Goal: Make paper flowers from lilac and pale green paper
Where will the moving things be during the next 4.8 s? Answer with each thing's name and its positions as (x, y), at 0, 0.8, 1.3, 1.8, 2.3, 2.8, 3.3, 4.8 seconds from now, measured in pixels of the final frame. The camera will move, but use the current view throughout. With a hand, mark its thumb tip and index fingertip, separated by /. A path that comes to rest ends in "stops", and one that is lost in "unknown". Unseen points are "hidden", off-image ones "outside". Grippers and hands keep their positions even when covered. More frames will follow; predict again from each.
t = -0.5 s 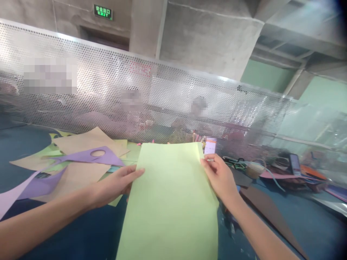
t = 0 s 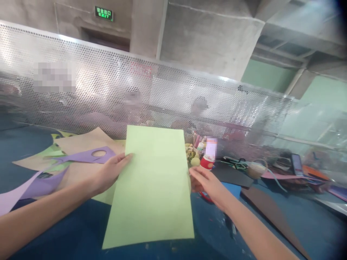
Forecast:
pale green paper sheet: (153, 184) (148, 179) (150, 192) (142, 191) (139, 174) (129, 152) (127, 151) (131, 152)
scissors with red and yellow handles: (204, 194) (204, 194) (204, 194) (198, 181) (204, 178) (189, 179) (187, 184) hidden
left hand: (136, 158)/(143, 159) (133, 160)/(137, 156) (136, 165)/(139, 161) (133, 173)/(138, 167) (129, 161)/(133, 159) (116, 148)/(118, 144) (115, 147)/(117, 144) (119, 150)/(121, 146)
right hand: (191, 170)/(187, 174) (184, 175)/(182, 179) (184, 178)/(185, 179) (196, 183)/(197, 186) (206, 180)/(213, 182) (193, 174)/(183, 195) (191, 179)/(186, 204) unknown

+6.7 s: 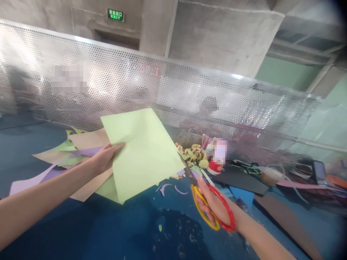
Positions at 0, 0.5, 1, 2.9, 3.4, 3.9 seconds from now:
pale green paper sheet: (139, 151) (140, 151) (145, 159) (150, 159) stops
left hand: (128, 146)/(130, 142) (126, 146)/(129, 143) (130, 148)/(134, 145) (130, 145)/(137, 142) (131, 143)/(137, 141) (130, 144)/(137, 145)

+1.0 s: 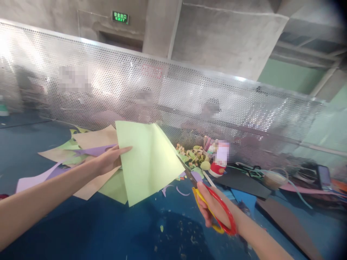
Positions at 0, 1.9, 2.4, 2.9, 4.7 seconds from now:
pale green paper sheet: (147, 159) (153, 160) (154, 159) (153, 159) (153, 165)
left hand: (133, 148)/(137, 145) (134, 145)/(140, 143) (135, 144)/(140, 141) (134, 144)/(140, 145) (138, 153)/(143, 153)

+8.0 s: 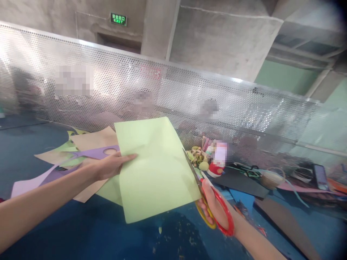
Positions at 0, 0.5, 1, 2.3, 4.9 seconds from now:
pale green paper sheet: (154, 166) (154, 166) (159, 172) (162, 174) (165, 184)
scissors with red and yellow handles: hidden (200, 184) (204, 183) hidden (208, 178)
left hand: (138, 155)/(144, 154) (138, 155)/(144, 153) (141, 159)/(148, 157) (142, 159)/(149, 155) (146, 164)/(153, 160)

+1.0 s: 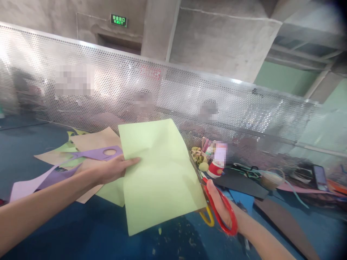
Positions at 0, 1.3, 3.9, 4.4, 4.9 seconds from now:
pale green paper sheet: (159, 173) (162, 175) (165, 185) (165, 186) (167, 187)
scissors with red and yellow handles: (203, 183) hidden (208, 179) (210, 178) (213, 177)
left hand: (141, 159)/(148, 158) (142, 160)/(149, 155) (145, 165)/(152, 161) (146, 167)/(152, 161) (147, 170)/(154, 164)

